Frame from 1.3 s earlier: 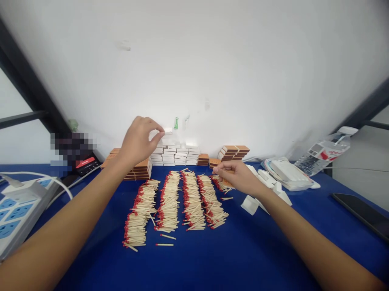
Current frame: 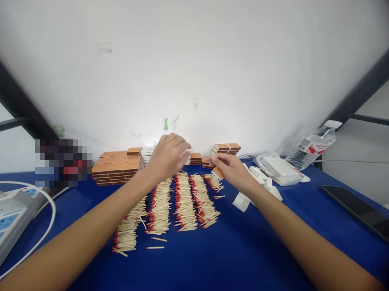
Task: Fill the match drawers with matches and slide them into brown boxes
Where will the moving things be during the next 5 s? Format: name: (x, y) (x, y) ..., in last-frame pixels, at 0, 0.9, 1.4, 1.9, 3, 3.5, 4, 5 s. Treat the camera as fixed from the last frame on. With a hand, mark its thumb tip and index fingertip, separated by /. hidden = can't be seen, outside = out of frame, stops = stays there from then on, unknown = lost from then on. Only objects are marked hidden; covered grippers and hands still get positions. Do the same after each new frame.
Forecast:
brown matchbox sleeve: (217, 173) (115, 138) (117, 152) stops
brown matchbox sleeve: (207, 160) (207, 160) (207, 160) (207, 160) (207, 160) (207, 160) (207, 161) (189, 182)
left hand: (191, 154)/(191, 151) (112, 141)/(107, 141) (121, 156)/(111, 156) (104, 135)/(99, 136) unknown
right hand: (210, 156)/(207, 163) (208, 155)/(205, 164) (213, 153)/(212, 162) (215, 176)/(220, 178) (215, 191)/(220, 189) (216, 169)/(220, 176) (210, 166)/(210, 158) (182, 194)/(183, 173)

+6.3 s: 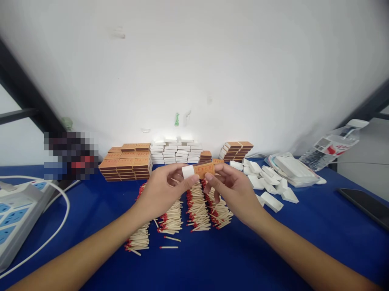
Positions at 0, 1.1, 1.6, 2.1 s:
brown matchbox sleeve: (204, 170) (219, 172) (220, 202) (236, 184)
white match drawer: (188, 171) (185, 170) (192, 179) (211, 180)
bunch of red-tipped matches: hidden (185, 168) (192, 178) (211, 179)
left hand: (199, 176)/(196, 171) (190, 176)/(183, 164) (199, 185)/(188, 175) (200, 193)/(196, 186)
right hand: (207, 175)/(204, 175) (219, 169)/(222, 169) (199, 182)/(202, 195) (213, 175)/(215, 181)

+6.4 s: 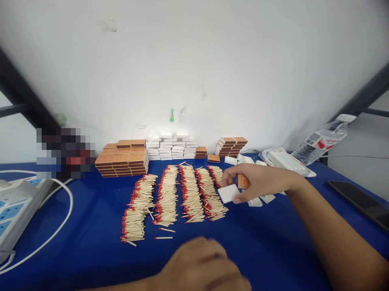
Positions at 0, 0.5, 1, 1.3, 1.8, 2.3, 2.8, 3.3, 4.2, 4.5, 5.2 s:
brown matchbox sleeve: (244, 182) (225, 182) (227, 167) (228, 161) (250, 152) (254, 180) (252, 162) (244, 162) (207, 173) (203, 171) (108, 136)
white match drawer: (229, 193) (199, 188) (177, 147) (173, 127) (175, 131) stops
white match drawer: (254, 202) (254, 202) (254, 202) (254, 202) (254, 202) (253, 197) (237, 165) (231, 167) stops
left hand: (241, 284)/(248, 273) (197, 186)/(198, 192) (176, 150)/(177, 152) (171, 129)/(172, 133) (174, 132)/(176, 131) (179, 149)/(180, 150) (167, 141)/(165, 146) (167, 142)/(166, 146) (207, 187)/(206, 170) (205, 181)/(205, 167) (109, 139)/(104, 131)
right hand: (236, 200)/(227, 190) (206, 194)/(203, 193) (210, 166)/(209, 160) (220, 158)/(217, 155) (233, 154)/(238, 159) (255, 195)/(251, 191) (245, 169)/(250, 172) (235, 164)/(240, 168) (208, 160)/(199, 155) (211, 160)/(198, 161) (208, 159)/(199, 161)

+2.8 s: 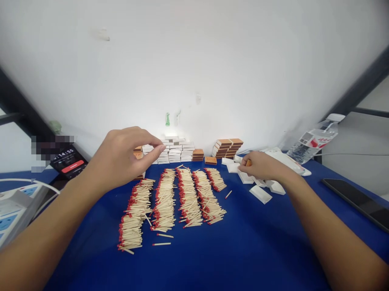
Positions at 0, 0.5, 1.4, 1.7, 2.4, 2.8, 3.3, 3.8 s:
brown matchbox sleeve: (248, 163) (241, 164) (203, 176) (199, 175) (104, 143) (105, 151) (106, 150) hidden
left hand: (162, 147)/(161, 151) (162, 148)/(161, 152) (204, 191)/(202, 174) (201, 185)/(201, 171) (105, 146)/(100, 137) (108, 153)/(102, 146) (113, 154)/(101, 148) (120, 139)/(106, 135)
right hand: (242, 171)/(247, 174) (232, 166)/(237, 170) (204, 164)/(195, 159) (207, 164)/(194, 165) (204, 162)/(196, 165) (203, 164)/(197, 168) (207, 162)/(205, 168) (208, 160)/(207, 154)

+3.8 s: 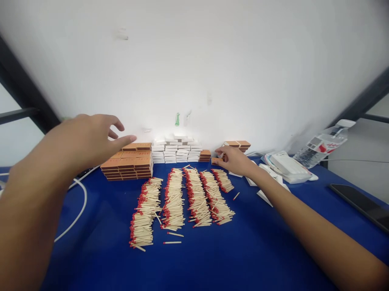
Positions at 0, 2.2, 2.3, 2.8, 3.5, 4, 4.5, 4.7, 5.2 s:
brown matchbox sleeve: (205, 152) (251, 189) (253, 184) (246, 182) (235, 170) (192, 192) (192, 196) (191, 197) (192, 191)
brown matchbox sleeve: (205, 156) (250, 196) (252, 191) (252, 190) stops
right hand: (215, 160)/(215, 155) (250, 201)/(251, 193) (251, 196)/(256, 190) (230, 190)/(229, 171) (233, 179)/(231, 171) (198, 199)/(195, 179) (199, 194)/(199, 195) (198, 198)/(201, 198) (204, 195)/(200, 192)

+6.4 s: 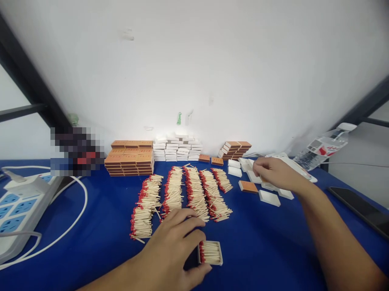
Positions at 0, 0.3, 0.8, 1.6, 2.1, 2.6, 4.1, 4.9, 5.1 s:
brown matchbox sleeve: (254, 172) (244, 182) (221, 203) (215, 213) (221, 200) (224, 195) (220, 208) (210, 186) (211, 185)
brown matchbox sleeve: (248, 187) (249, 185) (197, 200) (190, 194) (192, 192) (201, 196) (200, 201) (129, 146) (143, 148)
white drawer filled with matches: hidden hidden hidden (177, 198) (179, 196) (186, 200) (207, 232) stops
left hand: (207, 264)/(209, 245) (209, 269)/(210, 234) (195, 212)/(191, 191) (186, 203)/(186, 186) (189, 201)/(186, 187) (189, 207)/(189, 189) (197, 207)/(196, 193) (140, 148)/(137, 142) (145, 149)/(143, 147)
right hand: (253, 172)/(257, 178) (251, 191)/(247, 185) (200, 208)/(191, 191) (194, 199)/(196, 198) (204, 196)/(202, 198) (209, 191)/(205, 194) (206, 180)/(207, 194) (210, 183)/(204, 177) (211, 181)/(206, 176)

